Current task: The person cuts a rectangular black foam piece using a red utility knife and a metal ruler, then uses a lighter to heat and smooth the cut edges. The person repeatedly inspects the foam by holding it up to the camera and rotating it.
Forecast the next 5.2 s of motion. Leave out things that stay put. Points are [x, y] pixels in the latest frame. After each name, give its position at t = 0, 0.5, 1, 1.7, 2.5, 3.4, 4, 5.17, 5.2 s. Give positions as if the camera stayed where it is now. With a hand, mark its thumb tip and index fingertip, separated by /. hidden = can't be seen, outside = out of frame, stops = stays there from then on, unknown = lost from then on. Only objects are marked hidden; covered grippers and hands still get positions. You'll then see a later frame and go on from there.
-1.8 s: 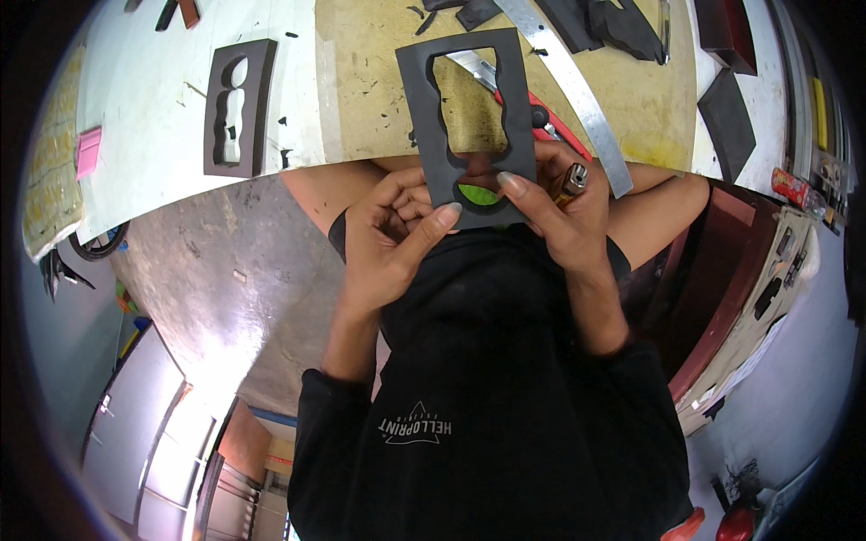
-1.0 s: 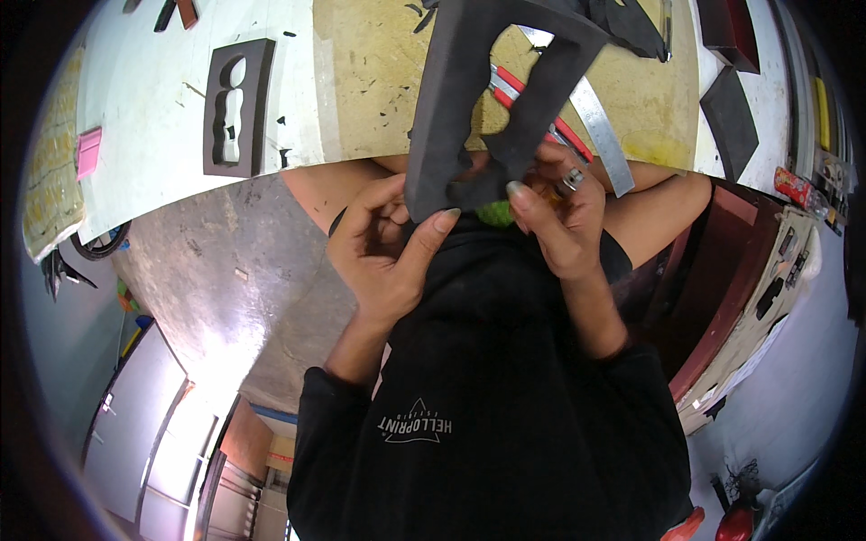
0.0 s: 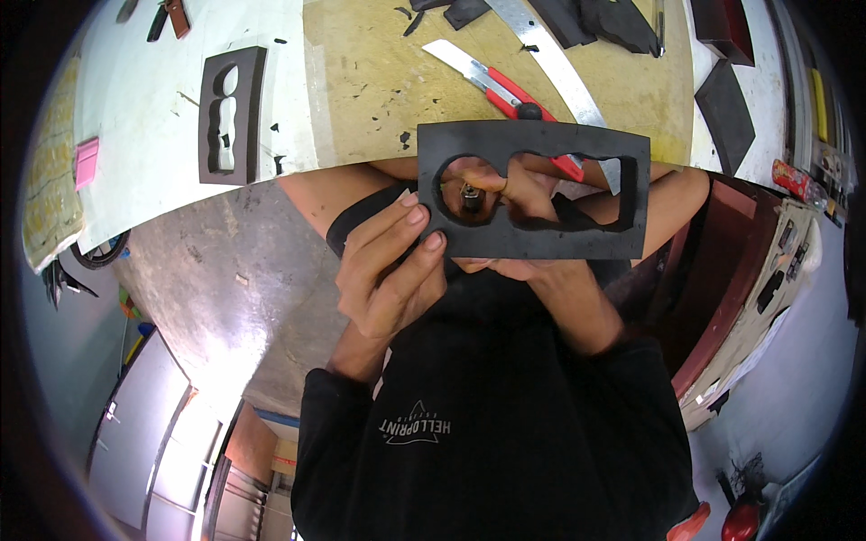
black foam piece with cutouts: [533, 189] [510, 115] [538, 195] [459, 235] [462, 176] [488, 219] [479, 223] stops
amber lighter: [471, 202] [504, 224] [469, 222] [522, 191] [578, 173] [501, 196] [488, 198] [496, 180] [493, 180]
left hand: [437, 225]/[435, 236] [393, 216]/[363, 167] [404, 189]/[423, 153] [382, 166]/[383, 130] [412, 175]/[425, 141] [438, 187]/[440, 143] [432, 192]/[436, 144] [425, 189]/[432, 147] [422, 187]/[431, 147]
right hand: [480, 171]/[465, 183] [505, 172]/[485, 210] [472, 194]/[450, 192] [529, 184]/[480, 179] [612, 153]/[546, 148] [511, 148]/[485, 187] [504, 150]/[464, 180] [544, 124]/[483, 187] [539, 126]/[480, 184]

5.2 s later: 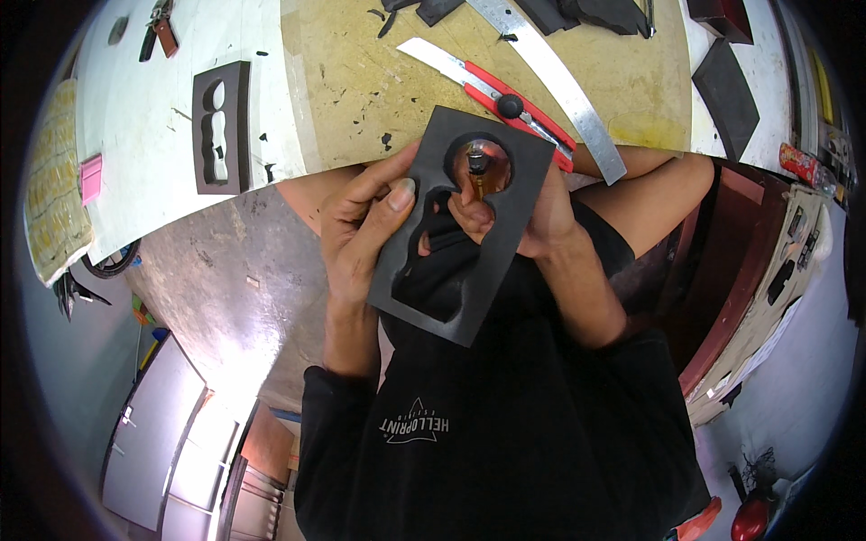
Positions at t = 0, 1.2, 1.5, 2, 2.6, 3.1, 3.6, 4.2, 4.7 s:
black foam piece with cutouts: [461, 223] [464, 235] [461, 227] [478, 249] [470, 223] [473, 218] [515, 208] [494, 181] [505, 158]
amber lighter: [478, 176] hidden hidden hidden [565, 215] [579, 219] [617, 193] [625, 258] [639, 265]
left hand: [403, 187]/[413, 147] [401, 183]/[432, 143] [403, 184]/[432, 146] [405, 198]/[429, 151] [394, 196]/[406, 148] [433, 188]/[403, 117] [443, 163]/[419, 156] [441, 168]/[419, 117] [426, 160]/[405, 116]
right hand: [523, 118]/[464, 180] [491, 217]/[480, 185] [519, 181]/[507, 154] [477, 244]/[455, 189] [536, 175]/[542, 133] [502, 216]/[507, 142] [562, 216]/[541, 118] [566, 243]/[583, 164] [565, 253]/[617, 160]

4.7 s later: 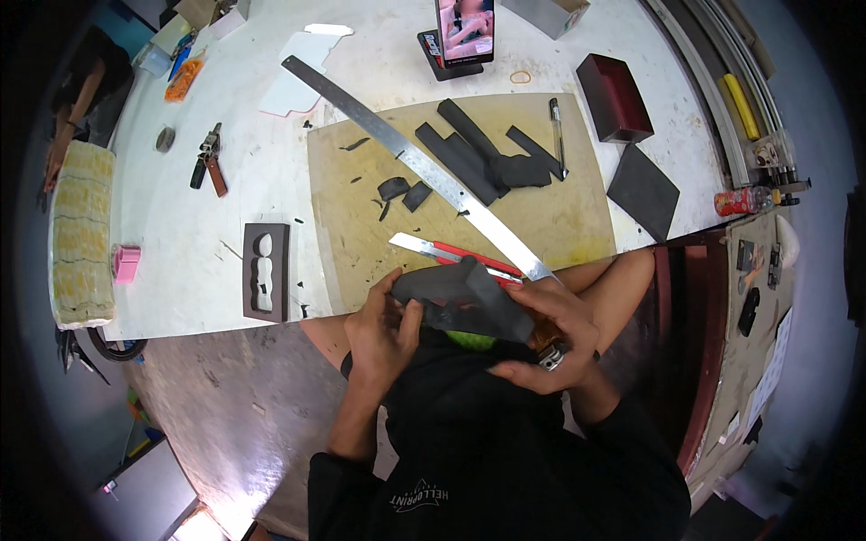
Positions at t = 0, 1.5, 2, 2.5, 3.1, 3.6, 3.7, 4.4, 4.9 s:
black foam piece with cutouts: [463, 299] [440, 255] [444, 260] [453, 268] [458, 271] [459, 274] [459, 274] [458, 272] [442, 265]
amber lighter: [547, 344] [537, 281] [496, 301] [459, 317] [453, 317] [459, 316] [462, 311] [489, 308] [509, 305]
left hand: [416, 306]/[400, 276] [420, 308]/[420, 292] [404, 301]/[424, 290] [409, 301]/[420, 299] [409, 298]/[424, 291] [407, 298]/[427, 302] [407, 298]/[427, 304] [403, 295]/[436, 293] [404, 303]/[434, 296]
right hand: [501, 348]/[516, 288] [506, 287]/[500, 257] [473, 298]/[445, 311] [466, 290]/[442, 305] [463, 296]/[440, 299] [464, 295]/[442, 293] [464, 295]/[443, 293] [465, 338]/[438, 315] [490, 299]/[489, 267]

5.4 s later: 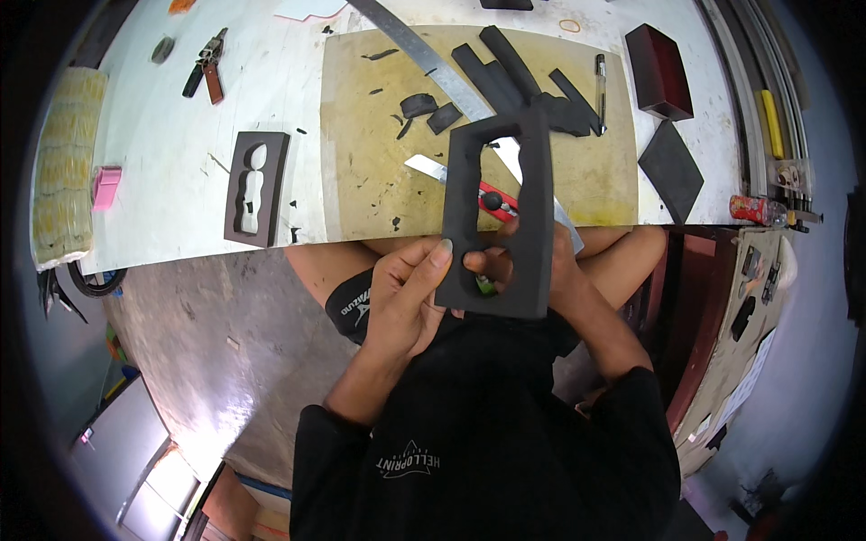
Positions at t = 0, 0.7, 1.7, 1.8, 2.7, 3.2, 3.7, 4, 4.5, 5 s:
black foam piece with cutouts: [498, 216] [493, 206] [446, 223] [447, 231] [445, 234] [444, 252] [453, 252] [465, 260] [488, 263] [471, 231]
amber lighter: hidden hidden [503, 335] [504, 338] [503, 328] [498, 333] [498, 338] [500, 333] [510, 328] [509, 305]
left hand: [429, 250]/[465, 247] [434, 239]/[465, 238] [454, 249]/[441, 224] [457, 250]/[441, 226] [449, 254]/[438, 240] [450, 258]/[436, 248] [456, 264]/[435, 259] [468, 263]/[444, 255] [480, 270]/[450, 259] [469, 243]/[439, 240]
right hand: [476, 262]/[472, 248] [485, 248]/[485, 231] [485, 304]/[495, 287] [483, 309]/[502, 285] [478, 305]/[494, 279] [475, 312]/[487, 291] [474, 315]/[488, 298] [479, 318]/[494, 301] [484, 314]/[503, 297] [483, 292]/[499, 267]

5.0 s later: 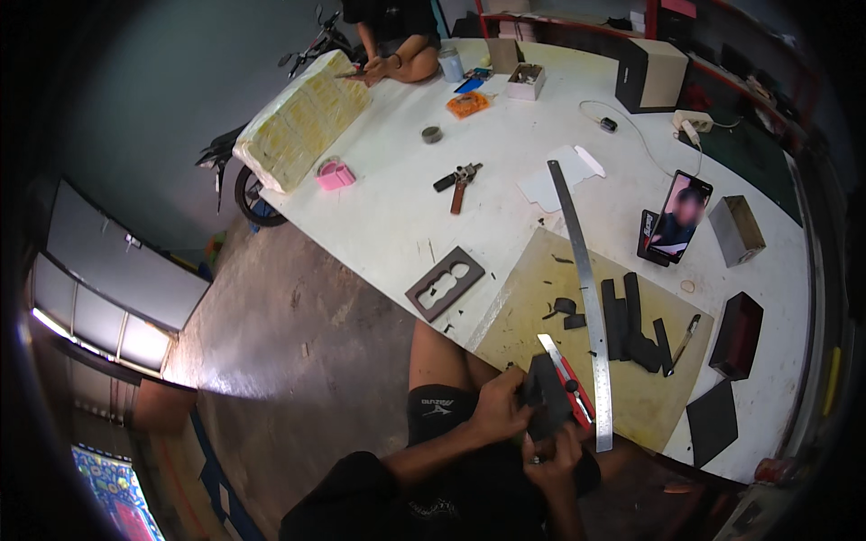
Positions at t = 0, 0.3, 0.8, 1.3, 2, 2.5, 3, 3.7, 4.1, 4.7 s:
black foam piece with cutouts: [547, 396] [547, 396] [518, 419] [540, 424] [534, 421] [532, 423] [549, 421] [581, 369] [572, 365] [572, 373]
amber lighter: [537, 456] [543, 452] [533, 455] [522, 458] [523, 453] [521, 454] [535, 453] [599, 423] [601, 419] [593, 421]
left hand: [541, 402]/[526, 389] [538, 393]/[523, 385] [519, 386]/[515, 369] [514, 397]/[530, 376] [522, 392]/[532, 373] [529, 390]/[535, 374] [519, 399]/[535, 376] [532, 380]/[543, 359] [530, 383]/[538, 358] [532, 434]/[548, 379]
right hand: [528, 438]/[548, 429] [526, 435]/[544, 422] [514, 434]/[532, 409] [516, 430]/[537, 419] [521, 426]/[540, 417] [519, 428]/[541, 419] [528, 429]/[547, 415] [573, 406]/[573, 399] [584, 399]/[577, 390] [577, 409]/[568, 390]

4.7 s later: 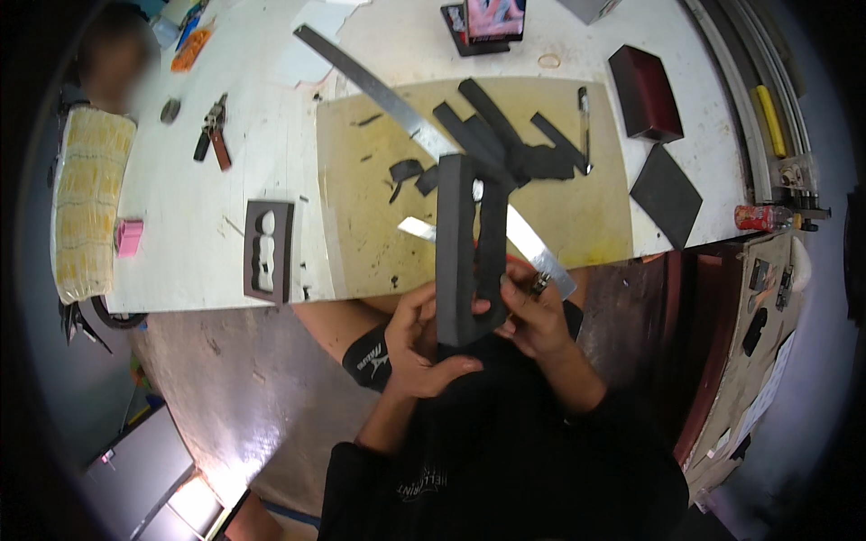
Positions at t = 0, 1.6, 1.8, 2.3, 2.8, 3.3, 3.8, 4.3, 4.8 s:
black foam piece with cutouts: [471, 249] [502, 290] [499, 318] [474, 363] [467, 362] [457, 367] [457, 367] [468, 357] [458, 364]
amber lighter: [537, 284] hidden [490, 311] [462, 330] [463, 328] [456, 328] [456, 328] [463, 313] [453, 325]
left hand: [478, 359]/[446, 282] [401, 301]/[402, 264] [401, 303]/[409, 278] [399, 301]/[419, 313] [400, 292]/[433, 288] [394, 288]/[434, 290] stops
right hand: [509, 284]/[481, 265] [499, 295]/[475, 293] [486, 291]/[467, 298] [452, 302]/[438, 323] [458, 308]/[443, 312] [449, 321]/[437, 320] [450, 325]/[437, 317] [456, 302]/[443, 310] [444, 301]/[439, 323]

